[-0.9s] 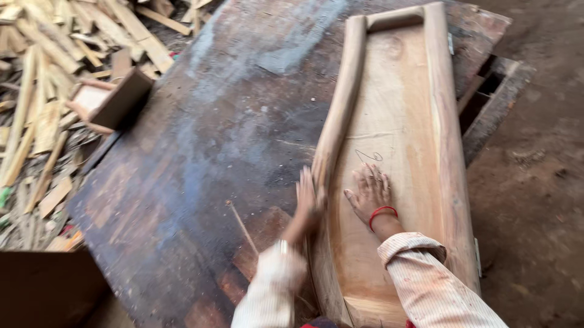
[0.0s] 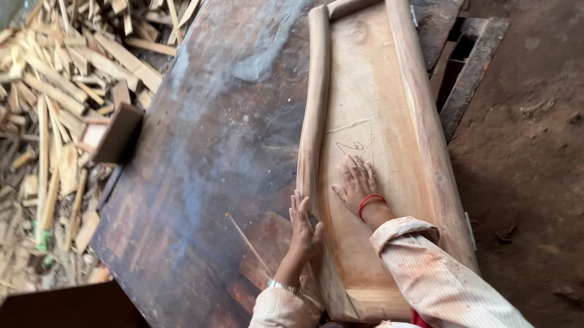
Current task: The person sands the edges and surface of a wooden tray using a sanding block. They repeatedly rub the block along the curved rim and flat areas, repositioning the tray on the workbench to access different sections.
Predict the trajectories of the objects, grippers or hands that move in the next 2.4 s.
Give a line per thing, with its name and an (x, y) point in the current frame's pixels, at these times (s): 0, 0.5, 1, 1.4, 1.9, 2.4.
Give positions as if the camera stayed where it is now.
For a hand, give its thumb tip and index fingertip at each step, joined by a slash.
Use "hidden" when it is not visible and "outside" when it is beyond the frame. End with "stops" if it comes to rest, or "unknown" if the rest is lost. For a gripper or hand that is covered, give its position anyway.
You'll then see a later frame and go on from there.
small gray sanding block: (308, 221) (306, 220) (304, 218) (296, 254) (301, 260) (291, 210)
left hand: (316, 216)/(303, 188) (318, 218)/(295, 198) (306, 211)/(286, 199) (301, 262)/(290, 247) (294, 252)/(293, 240) (287, 203)/(290, 199)
right hand: (334, 186)/(341, 164) (332, 181)/(337, 158) (326, 168)/(331, 144) (323, 170)/(328, 148) (326, 169)/(329, 148) (327, 164)/(327, 143)

